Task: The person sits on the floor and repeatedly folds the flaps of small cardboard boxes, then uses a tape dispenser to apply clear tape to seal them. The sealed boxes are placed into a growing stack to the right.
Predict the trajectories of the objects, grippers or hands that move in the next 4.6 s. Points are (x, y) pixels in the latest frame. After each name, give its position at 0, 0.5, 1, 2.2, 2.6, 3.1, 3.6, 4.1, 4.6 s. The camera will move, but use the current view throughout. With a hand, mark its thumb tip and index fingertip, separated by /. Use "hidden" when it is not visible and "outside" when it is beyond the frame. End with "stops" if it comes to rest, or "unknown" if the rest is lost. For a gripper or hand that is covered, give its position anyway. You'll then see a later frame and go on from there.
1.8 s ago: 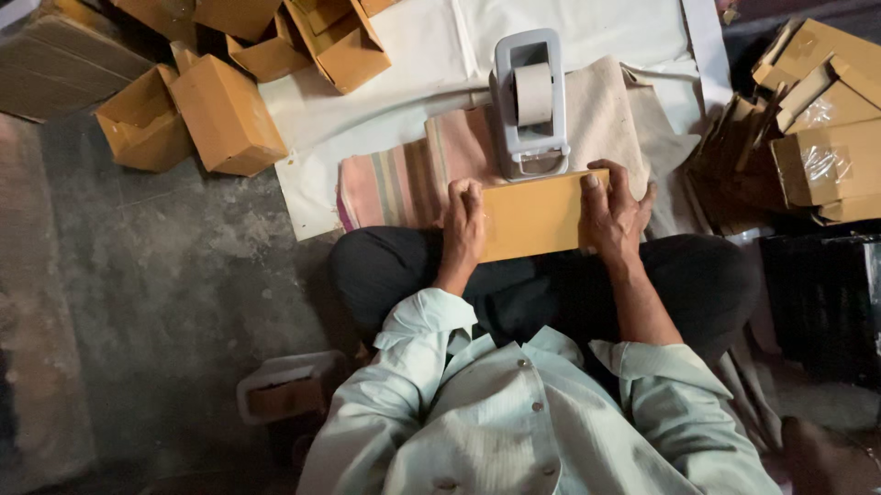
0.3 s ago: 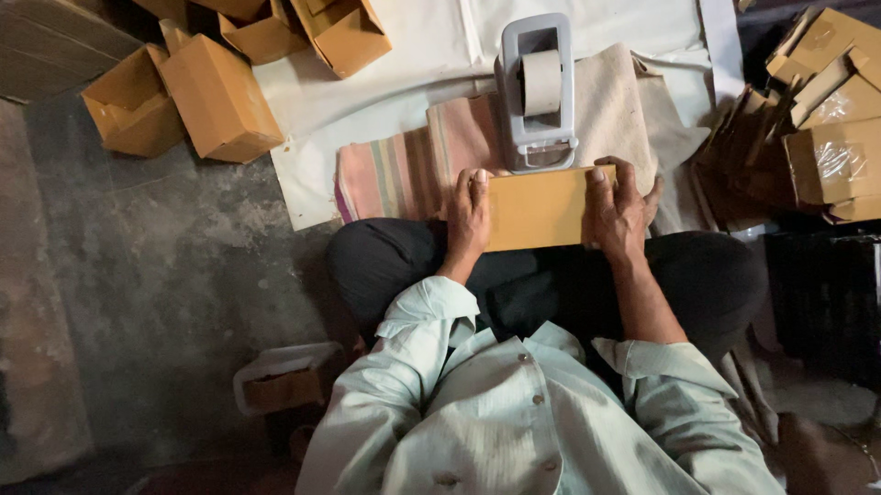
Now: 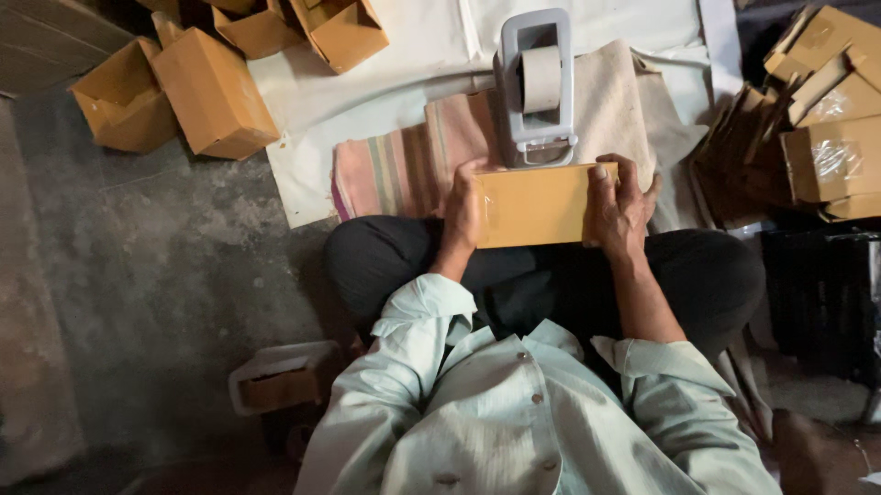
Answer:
small brown cardboard box: (537, 206) (753, 68) outside outside outside hidden hidden hidden hidden
small brown cardboard box: hidden hidden outside (540, 262) (500, 298) (508, 260) (512, 257) (537, 224) (516, 231)
small brown cardboard box: (840, 159) (840, 159) outside (624, 183) (635, 177) (664, 147) (670, 137) stops
left hand: (466, 175)/(483, 164) (498, 185)/(504, 192) (498, 179)/(501, 189) (529, 226)/(535, 218) (478, 270)/(493, 260) (468, 243)/(477, 236) (476, 250)/(482, 240) (488, 240)/(486, 225) (564, 242)/(447, 199)
right hand: (600, 170)/(601, 160) (865, 92)/(870, 76) (855, 112)/outside (583, 275)/(599, 269) (586, 246)/(612, 202) (675, 189)/(705, 152) (642, 207)/(663, 192) (582, 242)/(572, 234) (544, 287)/(552, 244)

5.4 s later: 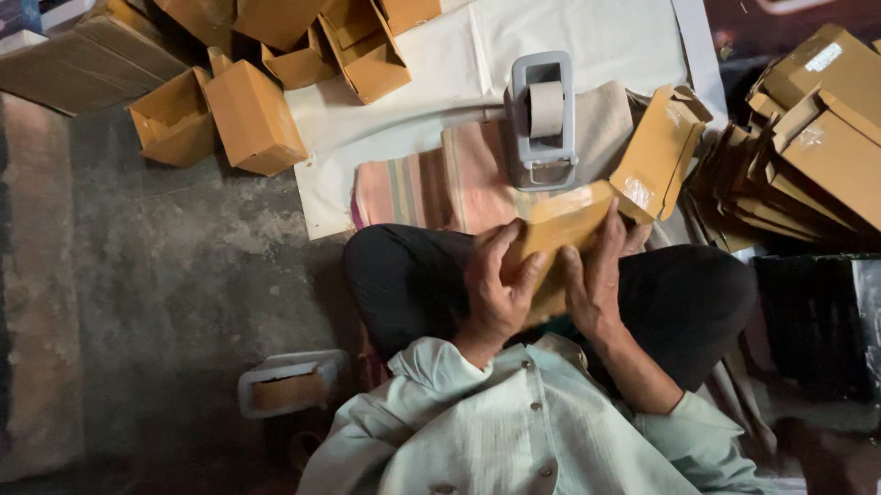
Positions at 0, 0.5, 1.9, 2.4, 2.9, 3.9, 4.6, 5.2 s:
small brown cardboard box: (557, 247) (570, 237) (553, 292) (548, 289) (555, 275) (538, 252) (535, 249) (536, 272)
left hand: (540, 256)/(514, 227) (534, 238)/(515, 199) (549, 239)/(537, 218) (554, 240)/(542, 229) (554, 221)/(544, 200) (518, 181)/(524, 181) (522, 182)/(518, 181) (492, 158)/(544, 181)
right hand: (568, 251)/(609, 205) (585, 225)/(596, 204) (582, 249)/(577, 234) (576, 246)/(570, 236) (566, 149)/(581, 149) (551, 196)/(573, 185) (548, 218)/(550, 196) (537, 199)/(540, 206)

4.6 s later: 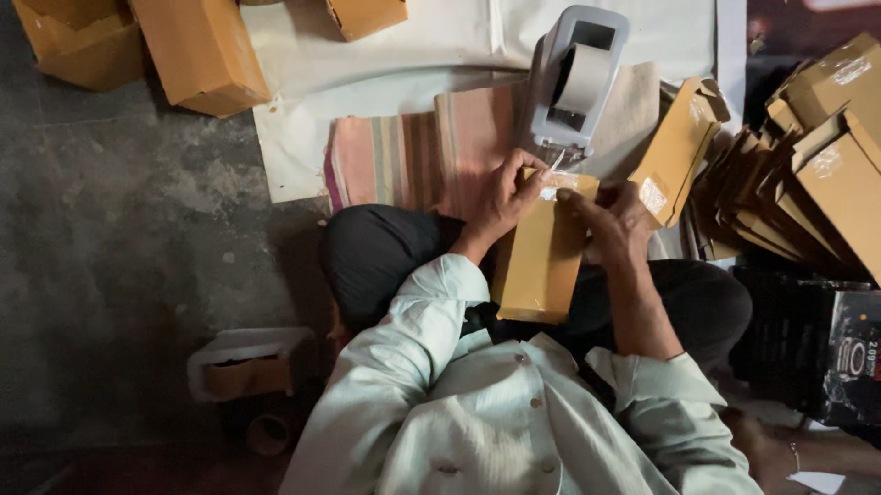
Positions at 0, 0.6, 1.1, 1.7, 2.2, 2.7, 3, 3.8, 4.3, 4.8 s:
small brown cardboard box: (545, 247) (548, 271) (555, 279) (562, 303) (582, 326) (594, 323) (575, 318) (563, 279) outside outside
small brown cardboard box: (677, 151) (677, 151) (677, 151) (677, 151) (677, 151) (677, 151) (677, 151) (677, 151) (691, 147) (746, 150)
gray tape dispenser with clear tape roll: (577, 87) (577, 87) (581, 81) (608, 106) stops
left hand: (546, 174)/(539, 169) (514, 139)/(566, 172) (568, 161)/(563, 183) (547, 204)/(552, 207) (556, 267)/(541, 227) (574, 283)/(566, 262) (589, 275)/(552, 257) (493, 256)/(495, 200) (518, 249)/(499, 244) (522, 245)/(505, 242)
right hand: (565, 215)/(573, 193) (560, 196)/(557, 200) (559, 211)/(554, 221) (555, 244)/(556, 234) (546, 315)/(573, 296) (557, 313)/(570, 273) (538, 305)/(553, 278) (584, 282)/(578, 265) (693, 166)/(722, 172) (735, 175)/(728, 166)

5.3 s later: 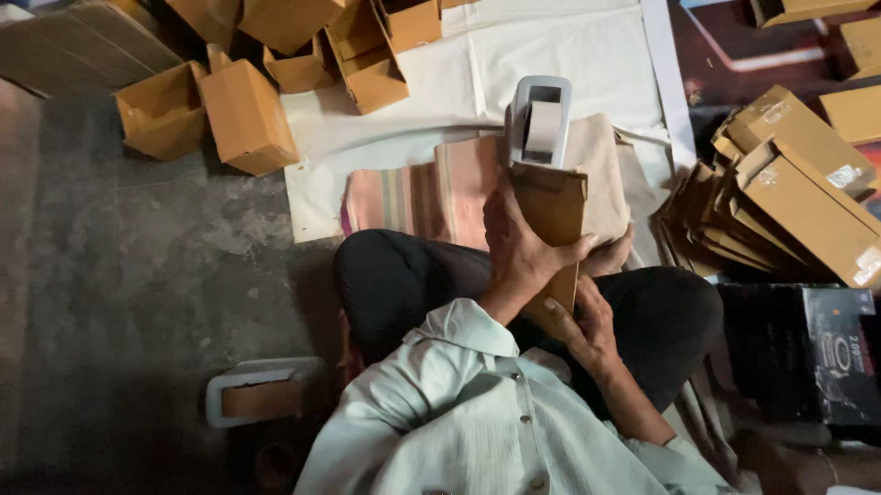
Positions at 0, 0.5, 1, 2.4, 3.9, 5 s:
small brown cardboard box: (546, 241) (541, 249) (513, 247) (515, 255) (523, 229) (525, 220)
left hand: (593, 239)/(504, 167) (543, 224)/(503, 184) (479, 199)/(483, 206) (514, 220)/(494, 218) (502, 185)/(505, 186) (515, 199)/(478, 189)
right hand: (548, 302)/(553, 275) (544, 256)/(589, 196) (532, 220)/(535, 204) (540, 213)/(524, 218) (523, 191)/(519, 188) (528, 189)/(529, 186)

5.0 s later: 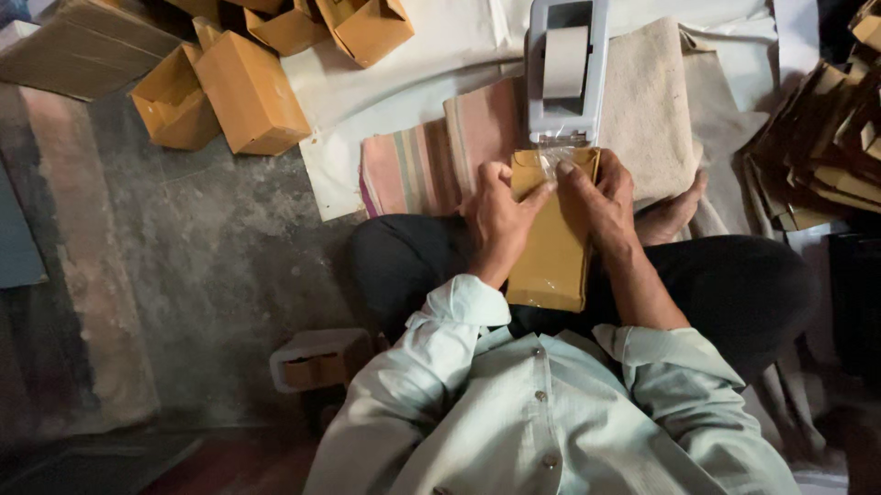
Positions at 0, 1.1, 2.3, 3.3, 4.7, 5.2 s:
small brown cardboard box: (552, 230) (561, 270) (552, 285) (540, 242) (533, 254) (508, 260)
left hand: (556, 180)/(510, 170) (523, 149)/(570, 156) (551, 196)/(559, 188) (466, 195)/(457, 196) (622, 282)/(622, 192) (610, 276)/(604, 202)
right hand: (571, 167)/(576, 159) (560, 192)/(563, 198) (549, 228)/(572, 215) (611, 257)/(610, 236) (636, 213)/(627, 223) (594, 231)/(581, 218)

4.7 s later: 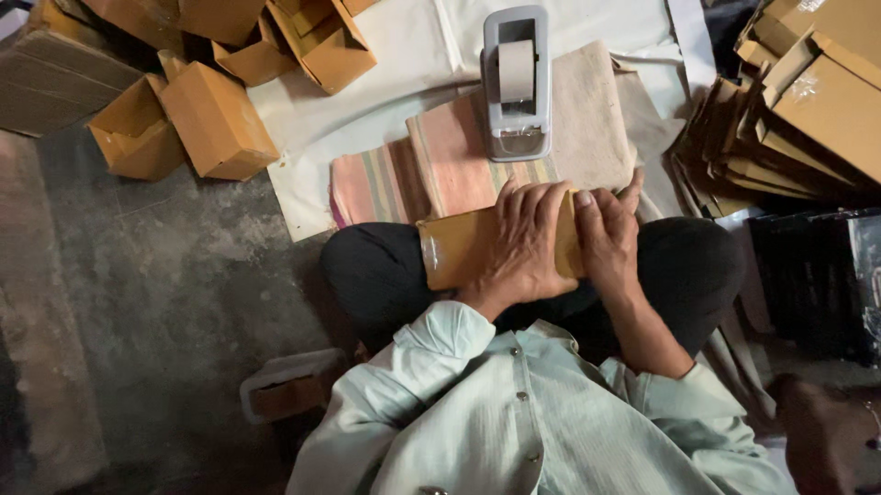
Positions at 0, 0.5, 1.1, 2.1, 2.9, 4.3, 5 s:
small brown cardboard box: (496, 245) (473, 253) (472, 255) (481, 255) (521, 243) (534, 223) (527, 206)
left hand: (579, 262)/(567, 175) (567, 256)/(552, 184) (553, 273)/(540, 196) (449, 253)/(398, 221) (455, 210)/(463, 206) (468, 191)/(468, 176) (457, 179)/(459, 175)
right hand: (583, 198)/(576, 211) (549, 220)/(536, 212) (546, 217)/(536, 222) (527, 219)/(531, 204) (590, 208)/(584, 201) (605, 195)/(600, 185) (580, 183)/(595, 147)

